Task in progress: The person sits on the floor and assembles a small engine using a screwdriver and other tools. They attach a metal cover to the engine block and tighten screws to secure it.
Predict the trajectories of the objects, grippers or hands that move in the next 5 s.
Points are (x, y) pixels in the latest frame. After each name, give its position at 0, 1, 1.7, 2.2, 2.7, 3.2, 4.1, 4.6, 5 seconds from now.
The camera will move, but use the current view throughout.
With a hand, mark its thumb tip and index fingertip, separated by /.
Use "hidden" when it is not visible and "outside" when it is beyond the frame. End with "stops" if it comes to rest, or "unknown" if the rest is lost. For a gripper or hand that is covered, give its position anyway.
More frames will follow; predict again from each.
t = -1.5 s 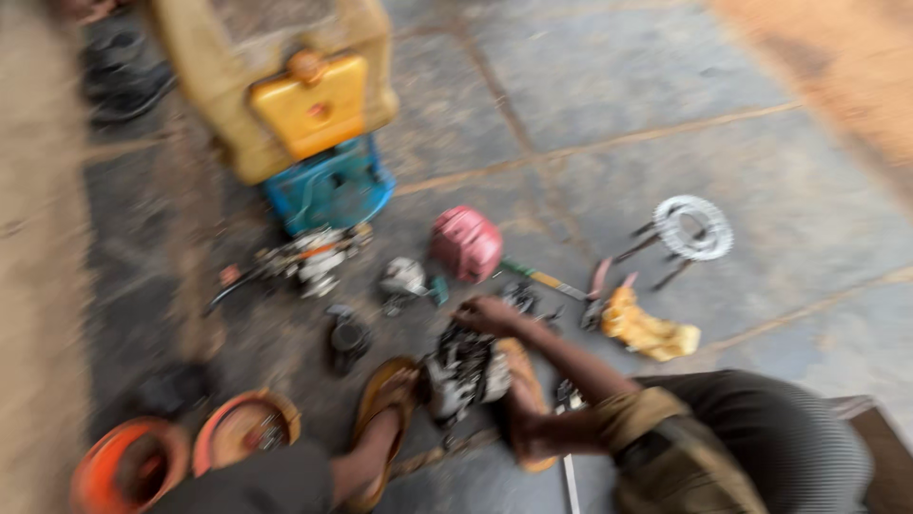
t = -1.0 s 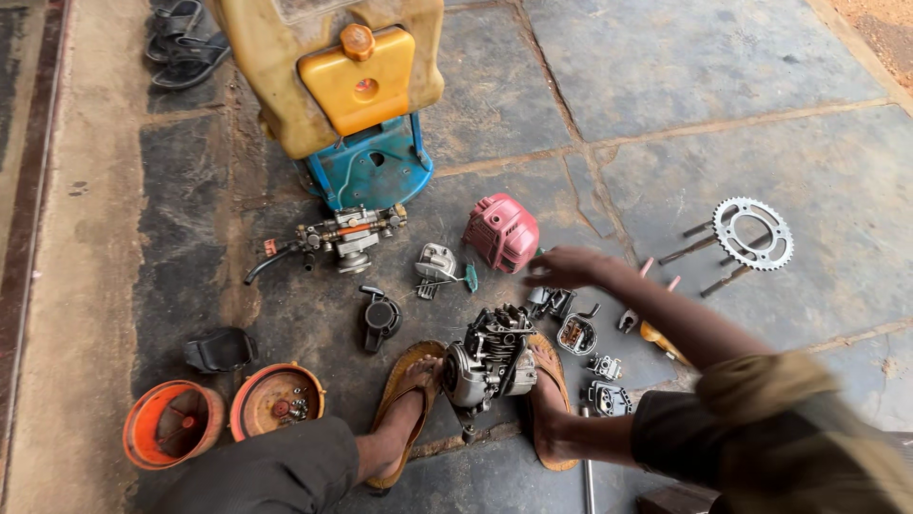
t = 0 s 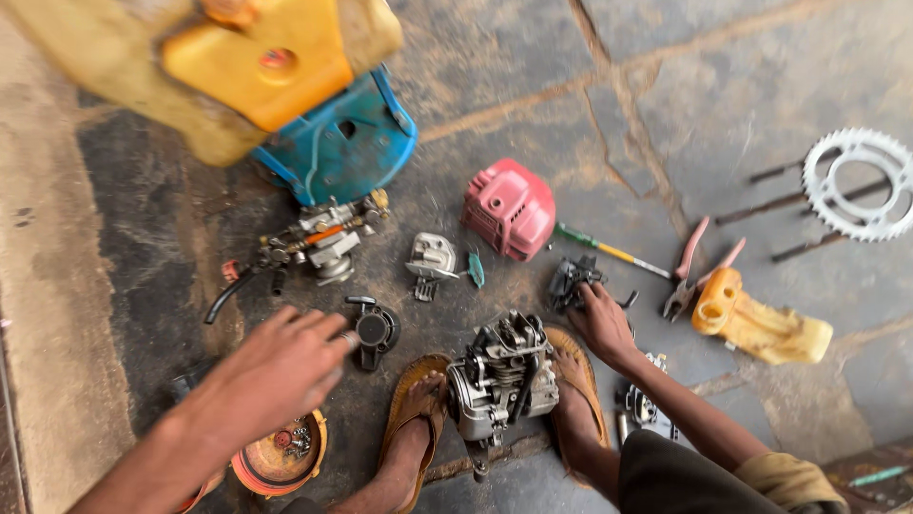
small metal engine block: (501, 383) (501, 383) (501, 383) (501, 383) (501, 383) (497, 319) (502, 286) (464, 264) (464, 264)
black engine cover plate: (573, 281) (573, 281) (573, 281) (573, 281) (573, 281) (573, 281) (586, 291) (567, 289) (527, 290)
left hand: (336, 372)/(355, 340) (375, 381)/(386, 362) (367, 392)/(379, 370) (363, 391)/(370, 373) (364, 397)/(371, 377) (484, 335)/(510, 350) (489, 323)/(485, 359) (571, 336)/(540, 325) (498, 291)/(504, 306)
right hand: (570, 314)/(578, 291) (566, 293)/(572, 280) (608, 282)/(606, 278) (555, 248)/(556, 237) (561, 246)/(562, 239) (504, 378)/(489, 359) (595, 286)/(601, 270) (556, 277)/(567, 262) (562, 270)/(568, 241)

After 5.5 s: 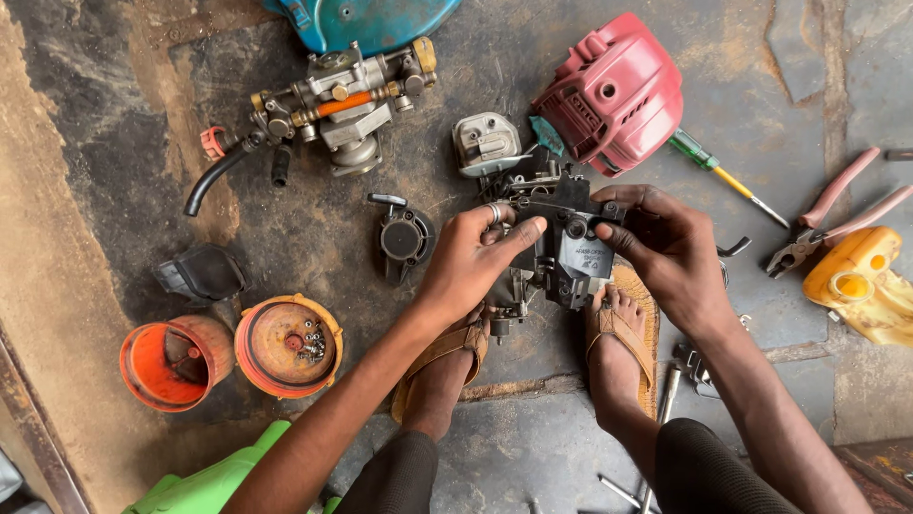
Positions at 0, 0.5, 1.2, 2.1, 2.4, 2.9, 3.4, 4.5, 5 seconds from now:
black engine cover plate: (568, 240) (565, 236) (548, 189) (556, 199) (556, 191) (547, 182) (551, 177) (556, 165) (561, 167)
left hand: (541, 223)/(534, 235) (542, 221)/(531, 230) (526, 185)/(511, 202) (532, 191)/(515, 210) (528, 184)/(517, 206) (520, 172)/(515, 193) (520, 164)/(514, 189) (521, 138)/(506, 157) (519, 139)/(508, 159)
right hand: (601, 233)/(599, 201) (587, 235)/(587, 197) (562, 191)/(569, 157) (573, 200)/(579, 165) (578, 194)/(584, 162) (569, 182)/(578, 152) (568, 178)/(580, 153) (576, 148)/(578, 136) (574, 146)/(579, 139)

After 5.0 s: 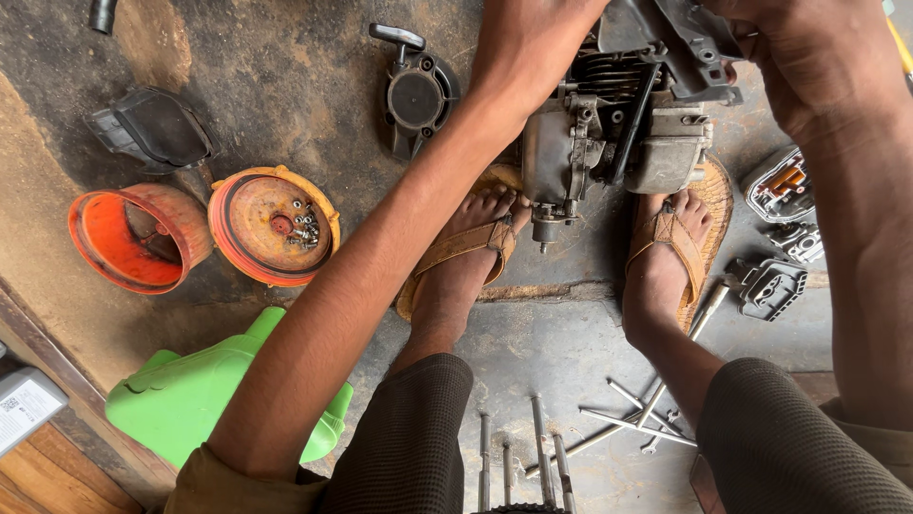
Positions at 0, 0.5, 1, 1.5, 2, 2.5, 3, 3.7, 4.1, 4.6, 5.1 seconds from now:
black engine cover plate: (668, 39) (659, 38) (712, 3) (696, 51) (653, 51) (638, 67) (640, 69) (628, 72) (639, 83) (641, 62) (665, 98)
left hand: outside/(577, 20) outside/(609, 10) (669, 51)/(662, 59) (658, 23)/(644, 83) (622, 2)/(602, 51) (611, 25)/(589, 34) (611, 35)/(593, 58) (602, 61)/(589, 77) (604, 77)/(606, 72) (599, 65)/(582, 83) (622, 90)/(625, 91)
right hand: (708, 2)/outside (727, 24)/outside (709, 82)/(748, 25) (761, 97)/(817, 51) (708, 14)/outside (681, 45)/(697, 10) (677, 46)/(696, 10) (651, 92)/(689, 7) (664, 105)/(705, 30) (690, 84)/(734, 3) (696, 112)/(741, 39)

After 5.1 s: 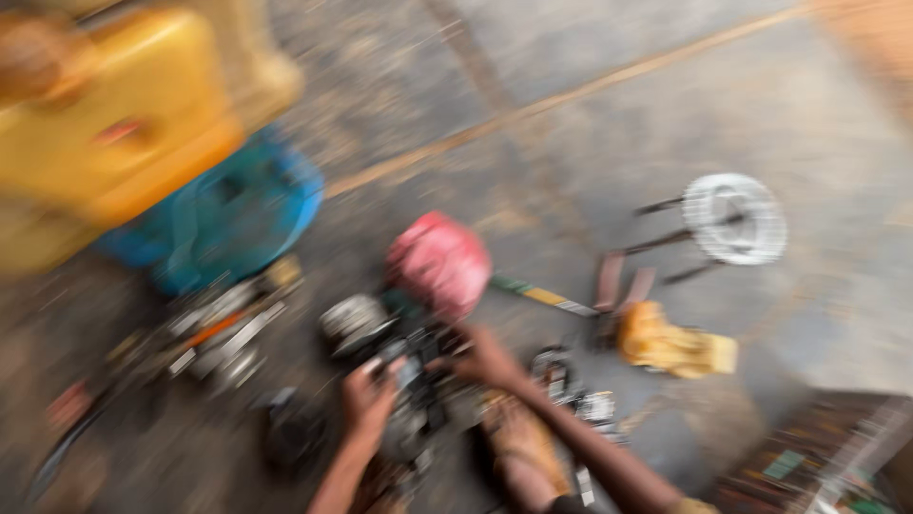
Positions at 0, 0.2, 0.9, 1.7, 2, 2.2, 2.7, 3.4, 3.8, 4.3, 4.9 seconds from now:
small metal screws: hidden hidden hidden hidden (424, 442) (425, 446) (435, 454) (445, 455) (442, 445) (448, 450) hidden
left hand: (393, 372)/(397, 370) (407, 369)/(406, 380) (401, 384)/(385, 385) (370, 403)/(391, 395) (412, 420)/(441, 409) (409, 420)/(443, 407) (417, 421)/(457, 426) (420, 423)/(465, 425) (399, 415)/(461, 408) (425, 423)/(467, 432) (415, 417)/(403, 402)
right hand: (428, 371)/(431, 325) (441, 374)/(446, 316) (429, 381)/(429, 331) (457, 382)/(454, 369) (442, 454)/(431, 429) (438, 458)/(426, 426) (450, 455)/(439, 436) (472, 448)/(461, 429) (463, 469)/(450, 445) (463, 458)/(457, 441) (454, 405)/(446, 392)

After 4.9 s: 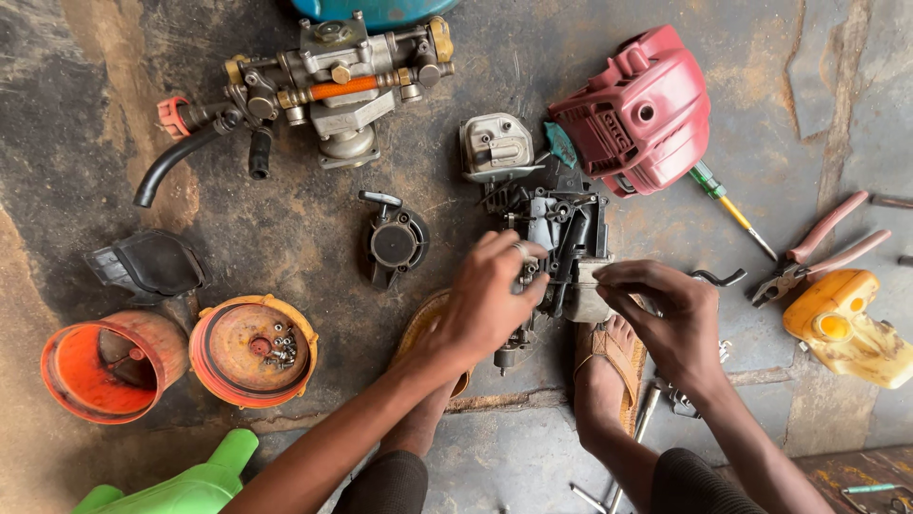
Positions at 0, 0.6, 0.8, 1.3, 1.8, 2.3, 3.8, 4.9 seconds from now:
left hand: (545, 277)/(539, 255) (535, 278)/(534, 282) (538, 280)/(535, 287) (533, 285)/(536, 287) (533, 283)/(536, 283) (556, 285)/(552, 269) (553, 316)/(579, 259) (554, 312)/(580, 267)
right hand: (603, 293)/(600, 273) (575, 272)/(565, 257) (577, 278)/(562, 256) (571, 279)/(562, 255) (572, 269)/(568, 250) (566, 274)/(569, 244) (571, 319)/(574, 293) (610, 291)/(609, 278)

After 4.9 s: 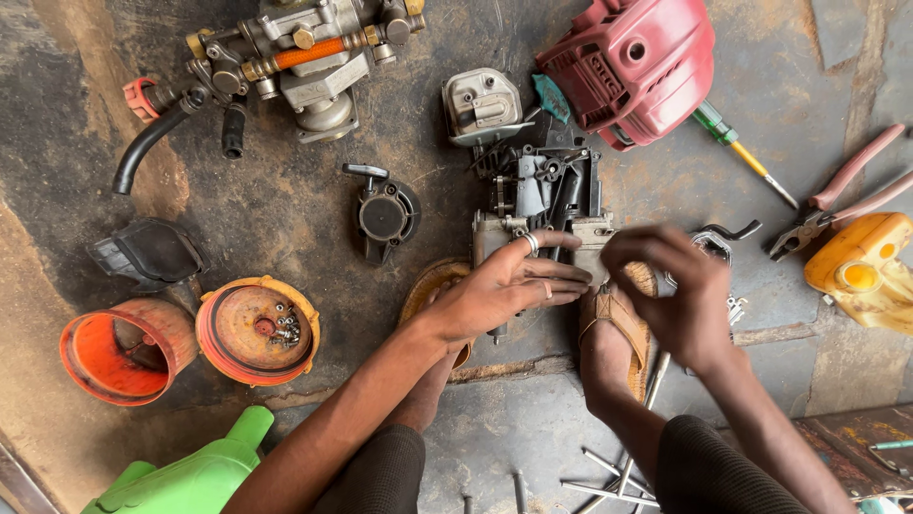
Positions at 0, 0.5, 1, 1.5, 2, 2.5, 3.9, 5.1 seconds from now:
left hand: (548, 292)/(576, 244) (539, 268)/(534, 249) (516, 177)/(521, 164) (543, 173)/(535, 158) (536, 177)/(534, 161) (536, 175)/(533, 160) (523, 145)/(522, 135) (520, 144)/(521, 134)
right hand: (608, 268)/(606, 254) (617, 164)/(618, 150) (612, 163)/(610, 150) (613, 163)/(605, 152) (606, 166)/(600, 158) (604, 159)/(597, 146) (623, 188)/(634, 169) (711, 291)/(716, 289)

